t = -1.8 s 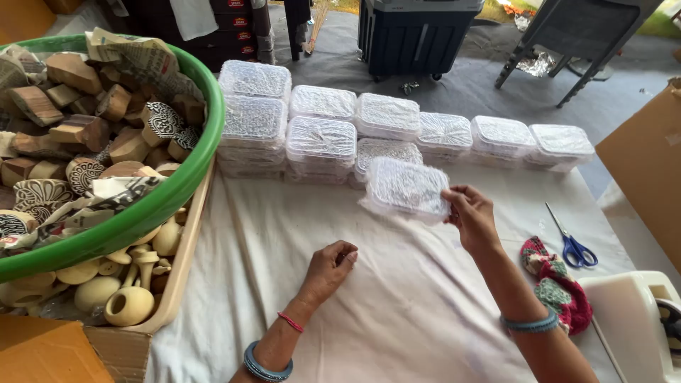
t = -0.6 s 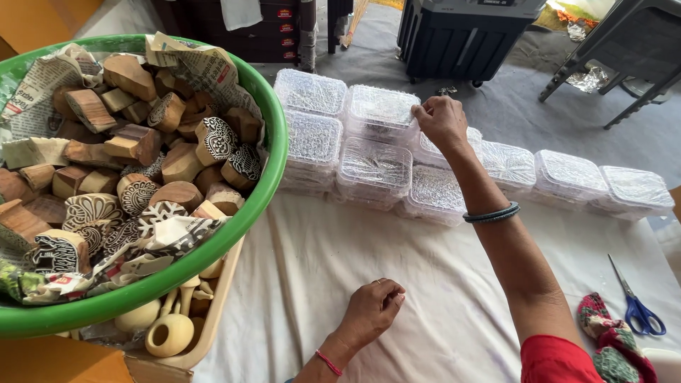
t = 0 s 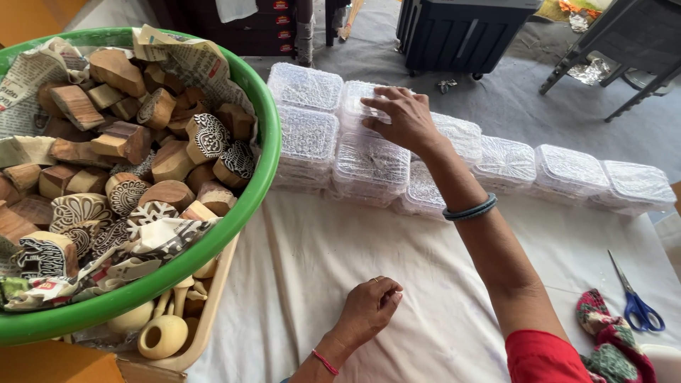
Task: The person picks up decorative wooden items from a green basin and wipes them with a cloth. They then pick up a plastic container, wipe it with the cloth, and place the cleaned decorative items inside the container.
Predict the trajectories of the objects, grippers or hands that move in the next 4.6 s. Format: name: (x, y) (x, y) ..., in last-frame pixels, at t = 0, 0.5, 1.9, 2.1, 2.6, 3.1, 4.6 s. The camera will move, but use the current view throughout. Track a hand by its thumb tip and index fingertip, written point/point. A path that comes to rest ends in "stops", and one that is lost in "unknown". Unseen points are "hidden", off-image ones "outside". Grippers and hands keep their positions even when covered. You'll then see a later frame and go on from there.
carved wooden printing block: (206, 136) (206, 136) (206, 136) (206, 136) (206, 136) (211, 135) (460, 270)
red and green patterned cloth: (613, 340) (613, 340) (613, 340) (613, 340) (613, 340) (613, 340) (614, 326)
left hand: (399, 295)/(397, 294) (397, 290)/(396, 288) (251, 147)/(235, 124) (199, 167)/(167, 147) (179, 191)/(162, 167) (207, 145)/(187, 109) (453, 255)/(446, 239)
right hand: (363, 123)/(363, 101) (425, 220)/(427, 205) (508, 274)/(523, 254) (505, 272)/(515, 256) (501, 273)/(511, 260) (503, 273)/(512, 259) (507, 300)/(538, 261)

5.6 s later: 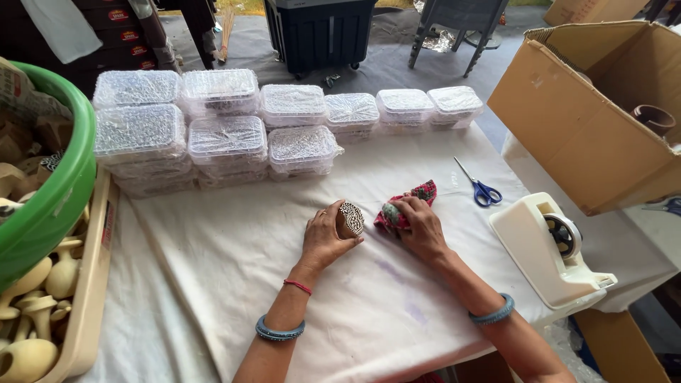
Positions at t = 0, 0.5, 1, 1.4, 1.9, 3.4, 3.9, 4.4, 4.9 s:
carved wooden printing block: (349, 219) (352, 216) (350, 217) (346, 212) hidden (341, 214) (349, 225) (356, 237) (355, 240)
red and green patterned cloth: (404, 207) (372, 225) (372, 223) (365, 219) (360, 220) (360, 220) (356, 222) (364, 214) (360, 221)
left hand: (362, 243)/(342, 202) (356, 239)/(345, 203) (355, 243)/(346, 205) (354, 243)/(344, 206) (358, 254)/(336, 192) (349, 233)/(325, 188) (359, 245)/(334, 189) (358, 249)/(344, 193) (365, 254)/(342, 193)
right hand: (392, 226)/(392, 204) (367, 246)/(363, 221) (360, 245)/(360, 220) (359, 233)/(353, 209) (362, 232)/(353, 213) (359, 242)/(356, 214) (359, 245)/(352, 217) (365, 230)/(360, 206) (363, 232)/(357, 208)

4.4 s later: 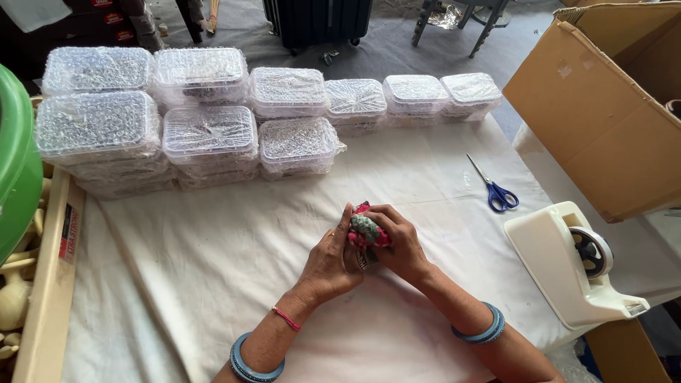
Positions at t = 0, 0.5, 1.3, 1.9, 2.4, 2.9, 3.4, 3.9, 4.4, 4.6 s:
carved wooden printing block: (358, 256) (356, 261) (342, 238) (344, 242) (346, 238) (338, 226) (325, 227) (337, 224) (342, 229) (329, 222)
left hand: (357, 263)/(344, 203) (365, 270)/(341, 202) (346, 261)/(335, 198) (346, 268)/(347, 205) (352, 262)/(344, 206) (358, 248)/(328, 203) (354, 244)/(319, 204) (351, 239)/(337, 207) (335, 233)/(330, 223) (329, 228)/(327, 212)
right hand: (366, 244)/(361, 217) (364, 247)/(358, 221) (363, 231)/(359, 219) (366, 231)/(355, 224) (367, 228)/(356, 221) (374, 222)/(371, 206) (356, 246)/(350, 219) (361, 233)/(365, 207) (372, 228)/(376, 207) (353, 252)/(348, 223)

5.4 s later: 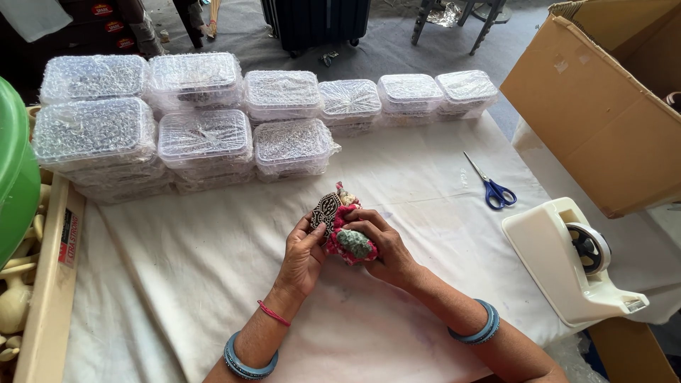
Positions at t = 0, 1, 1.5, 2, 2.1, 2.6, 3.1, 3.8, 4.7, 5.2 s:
carved wooden printing block: (325, 214) (338, 219) (340, 220) (337, 225) (337, 224) (334, 225) (336, 215) (332, 214) (323, 215) (322, 225)
red and green patterned cloth: (350, 234) (368, 221) (367, 219) (364, 220) (365, 220) (358, 220) (353, 225) (350, 232) (343, 235) (340, 239)
left hand: (322, 223)/(324, 207) (333, 227)/(344, 219) (337, 229)/(345, 220) (339, 231)/(340, 217) (340, 232)/(338, 215) (347, 240)/(341, 210) (338, 231)/(334, 209) (326, 223)/(328, 213) (306, 216)/(324, 200) (313, 219)/(327, 202)
right hand: (355, 251)/(345, 227) (364, 233)/(364, 207) (368, 231)/(365, 208) (367, 231)/(363, 218) (364, 230)/(363, 219) (360, 236)/(353, 205) (346, 240)/(351, 209) (343, 250)/(353, 213) (345, 257)/(336, 214) (344, 259)/(330, 227)

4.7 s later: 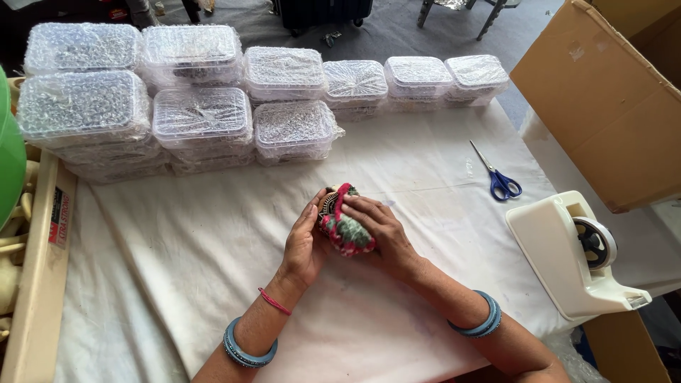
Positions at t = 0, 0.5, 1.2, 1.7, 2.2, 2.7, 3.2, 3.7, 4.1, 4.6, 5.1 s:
carved wooden printing block: (328, 204) (326, 214) (339, 210) (336, 212) (335, 212) (334, 211) (328, 212) (332, 222) (335, 225) (334, 226) (337, 219)
red and green patterned cloth: (348, 226) (345, 230) (347, 235) (348, 237) (347, 237) (347, 235) (356, 230) (345, 241) (350, 237) (347, 249) (349, 245)
left hand: (310, 205)/(329, 189) (318, 208)/(332, 191) (331, 213)/(340, 194) (334, 215)/(337, 201) (332, 214)/(338, 201) (333, 212)/(338, 201) (324, 207)/(327, 203) (317, 208)/(339, 210) (318, 206)/(342, 211) (313, 207)/(337, 213) (316, 210)/(339, 193)
right hand: (349, 248)/(342, 204) (348, 250)/(336, 217) (342, 253)/(350, 223) (343, 254)/(349, 226) (343, 255)/(348, 225) (344, 256)/(349, 224) (346, 251)/(352, 226) (333, 273)/(339, 236) (338, 255)/(352, 223) (337, 266)/(341, 237) (348, 255)/(339, 216)

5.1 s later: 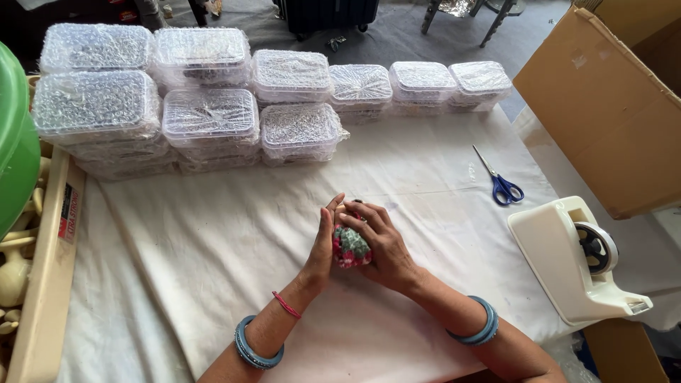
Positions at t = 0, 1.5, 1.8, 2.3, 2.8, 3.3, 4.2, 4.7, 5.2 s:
carved wooden printing block: (339, 218) (350, 237) (345, 235) (340, 228) (340, 230) (343, 235) (335, 218) (345, 236) (328, 221)
red and green patterned cloth: (351, 244) (368, 222) (367, 224) (365, 224) (364, 223) (367, 219) (371, 214) (361, 225) (373, 214)
left hand: (318, 209)/(341, 193) (378, 256)/(343, 192) (371, 252)/(346, 197) (365, 244)/(346, 196) (366, 243)/(350, 199) (336, 210)/(350, 200) (323, 207)/(340, 207) (334, 214)/(342, 207) (309, 203)/(331, 211)
right hand: (349, 254)/(341, 215) (362, 232)/(360, 211) (353, 238)/(358, 213) (355, 236)/(359, 207) (354, 235)/(358, 212) (366, 221)/(368, 200) (367, 214)/(381, 179) (352, 239)/(355, 214) (384, 221)/(381, 191)

